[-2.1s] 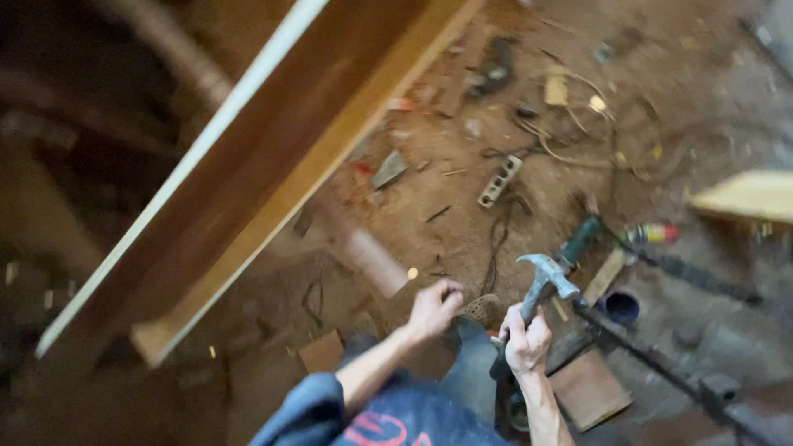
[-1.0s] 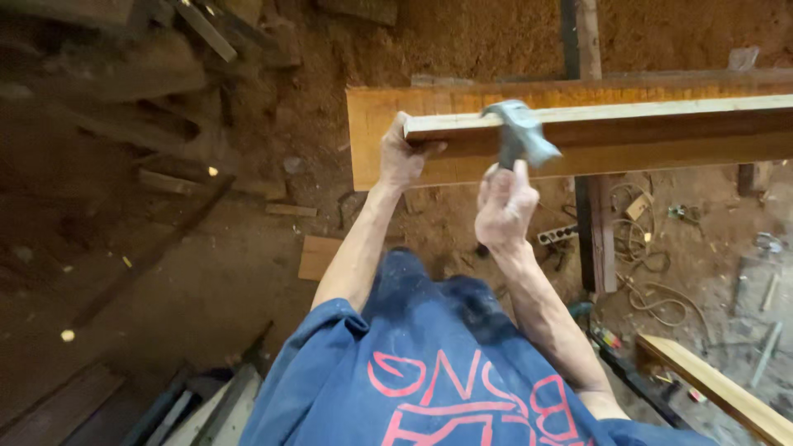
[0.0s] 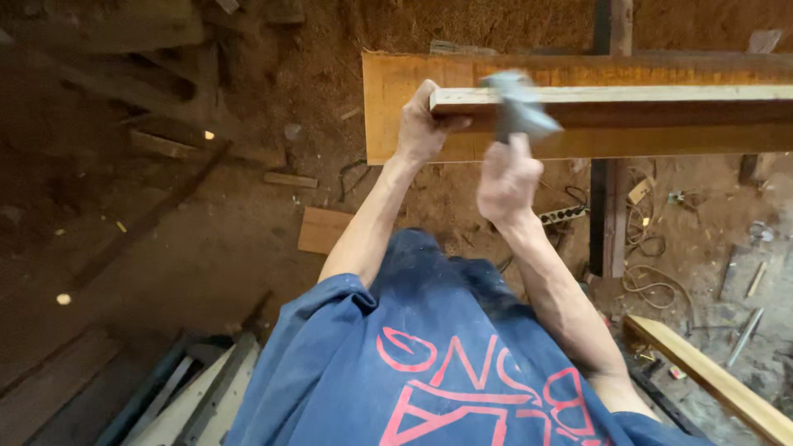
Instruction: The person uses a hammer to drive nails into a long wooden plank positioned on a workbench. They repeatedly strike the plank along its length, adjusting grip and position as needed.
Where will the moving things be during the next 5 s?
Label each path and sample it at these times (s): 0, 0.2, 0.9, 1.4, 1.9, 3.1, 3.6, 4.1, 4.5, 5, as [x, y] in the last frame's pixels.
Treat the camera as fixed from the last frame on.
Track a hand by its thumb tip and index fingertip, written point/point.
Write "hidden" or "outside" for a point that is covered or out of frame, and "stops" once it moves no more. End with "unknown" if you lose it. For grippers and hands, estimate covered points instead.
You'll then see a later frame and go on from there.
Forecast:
claw hammer: [511, 130] [550, 132] [557, 145] [544, 141] [630, 137] [592, 138] [644, 115] [680, 126] [622, 132] [726, 142]
long reddish-brown plank with pale edge: [616, 107] [626, 111] [642, 116] [664, 110] [673, 105] [608, 110] stops
left hand: [466, 120]/[446, 108] [460, 122]/[439, 104] [436, 115]/[445, 106] [451, 112]/[458, 107] [463, 106]/[470, 100] [477, 103]/[485, 97] [488, 117]/[494, 99] [495, 108]/[497, 90] [490, 96]/[499, 85] [497, 96]/[506, 86]
right hand: [492, 151]/[496, 148] [540, 151]/[520, 168] [541, 151]/[534, 155] [541, 148]/[531, 168] [609, 151]/[595, 158] [612, 138]/[596, 150] [636, 135]/[609, 154] [658, 137]/[627, 152] [634, 139]/[616, 153] [701, 151]/[659, 168]

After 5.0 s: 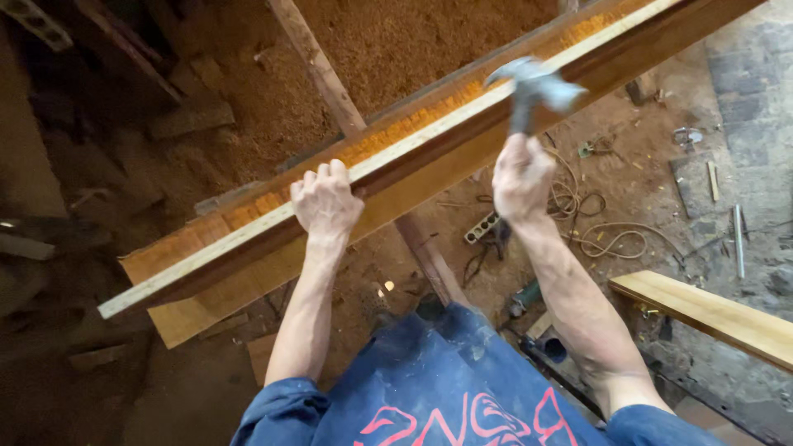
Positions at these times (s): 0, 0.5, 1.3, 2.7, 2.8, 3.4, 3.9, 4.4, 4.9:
claw hammer: [520, 126] [536, 121] [561, 112] [621, 84] [650, 67] [656, 55] [731, 1] [755, 26] [689, 43]
long reddish-brown plank with pale edge: [452, 131] [459, 137] [509, 119] [517, 110] [512, 115] [520, 97] [514, 95] [544, 95] [559, 86]
left hand: [341, 187]/[340, 178] [400, 174]/[385, 164] [431, 157]/[432, 145] [493, 127]/[489, 113] [499, 126]/[488, 114] [484, 114]/[485, 101] [523, 90]/[518, 75] [569, 62]/[568, 57] [576, 59]/[576, 55]
right hand: [506, 145]/[494, 168] [512, 138]/[506, 157] [577, 115]/[569, 131] [632, 83]/[626, 102] [644, 78]/[632, 100] [658, 57]/[650, 80] [708, 30]/[684, 58] [718, 35]/[691, 61] [683, 42]/[674, 65]

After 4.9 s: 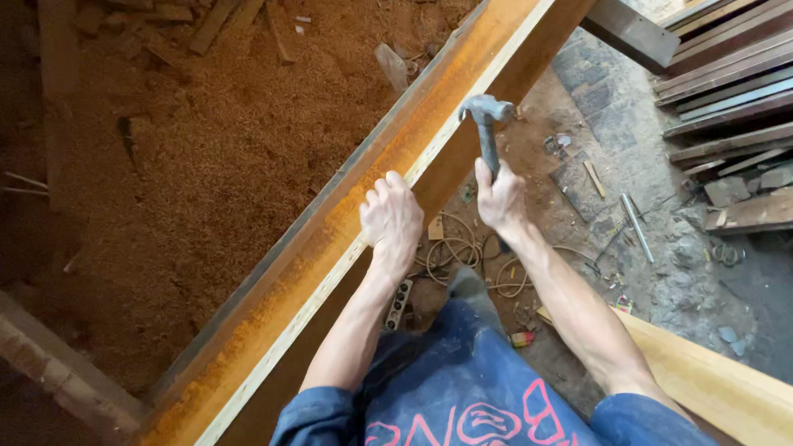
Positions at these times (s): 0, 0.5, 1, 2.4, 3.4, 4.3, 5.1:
claw hammer: [491, 155] [504, 149] [559, 105] [571, 83] [624, 11] outside outside
long reddish-brown plank with pale edge: [390, 229] [387, 247] [423, 220] [418, 202] [422, 196] [450, 171] [449, 160]
left hand: [395, 196]/[393, 195] [417, 183]/[416, 175] [435, 184]/[431, 172] [448, 162]/[442, 151] [445, 159]/[443, 150] [464, 149]/[445, 149] [462, 148]/[442, 152]
right hand: [484, 161]/[488, 173] [527, 143]/[522, 155] [567, 125]/[557, 135] [571, 89]/[575, 105] [629, 21]/[618, 37] outside outside

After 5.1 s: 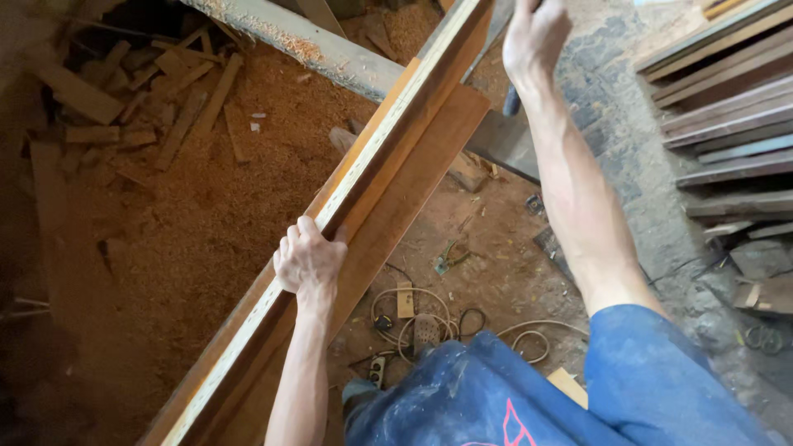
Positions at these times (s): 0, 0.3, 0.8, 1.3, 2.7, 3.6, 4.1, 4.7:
claw hammer: [527, 10] [497, 51] [415, 163] [267, 325] [348, 393] [541, 347] [638, 407] outside
long reddish-brown plank with pale edge: [325, 235] [316, 251] [283, 298] [236, 362] [340, 354] [498, 294] [784, 308] outside
left hand: [341, 221]/[312, 229] [341, 219]/[314, 226] [318, 224]/[310, 212] [214, 381]/[183, 384] outside [485, 351]/[470, 344] outside outside
right hand: outside/[519, 14] [488, 51]/[493, 71] [408, 191]/[417, 198] [292, 356]/[300, 333] [366, 357]/[364, 346] [553, 329]/[581, 327] [646, 413]/[669, 424] outside

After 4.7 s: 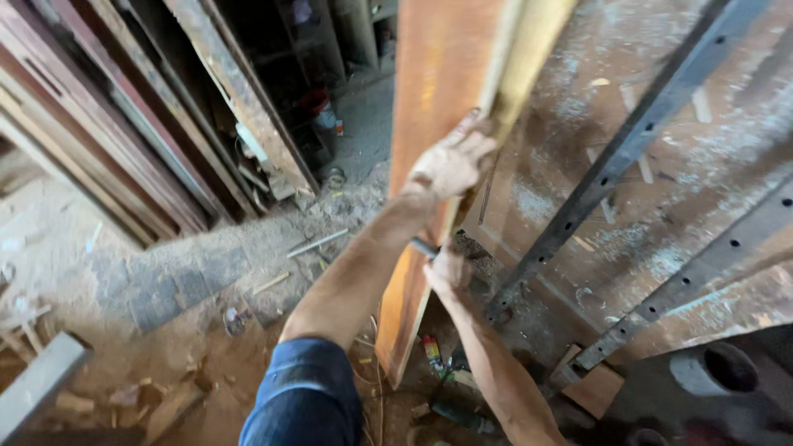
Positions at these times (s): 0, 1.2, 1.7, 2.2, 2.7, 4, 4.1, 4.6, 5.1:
claw hammer: [428, 249] outside outside [370, 381] [373, 331] hidden hidden hidden hidden
long reddish-brown plank with pale edge: [440, 136] [411, 219] stops
left hand: [460, 173]/[466, 161] outside outside outside [369, 411]/[364, 407] outside outside outside outside
right hand: [431, 255]/[447, 244] outside outside [377, 393]/[379, 386] [382, 337]/[386, 336] outside outside outside outside

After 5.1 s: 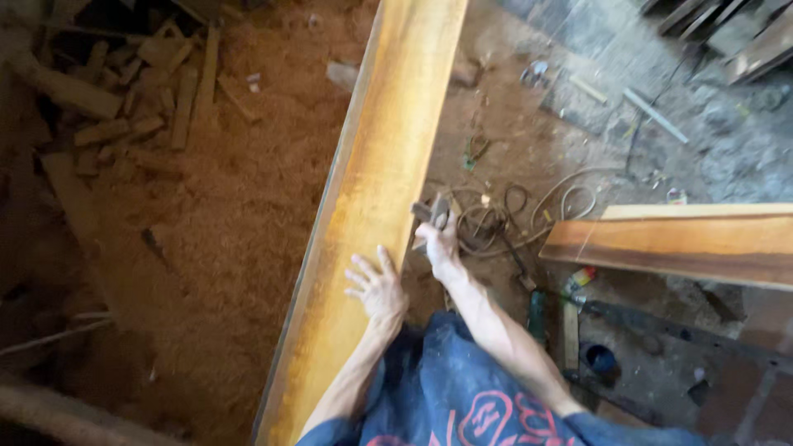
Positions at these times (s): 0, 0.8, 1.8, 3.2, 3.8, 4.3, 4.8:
long golden-yellow plank: [365, 217] [341, 200] [379, 167] [392, 157] [396, 47] [412, 46] [395, 45]
small wooden hand plane with crossbar: [437, 219] [449, 173] [407, 112] [435, 57] outside outside outside
left hand: [392, 291]/[373, 249] [347, 219]/[341, 205] [366, 224]/[354, 196] [385, 182]/[377, 155] [393, 23]/outside [400, 15]/outside outside
right hand: [420, 231]/[433, 213] [435, 187]/[443, 158] [386, 121]/[417, 96] [416, 65]/[442, 40] outside outside outside

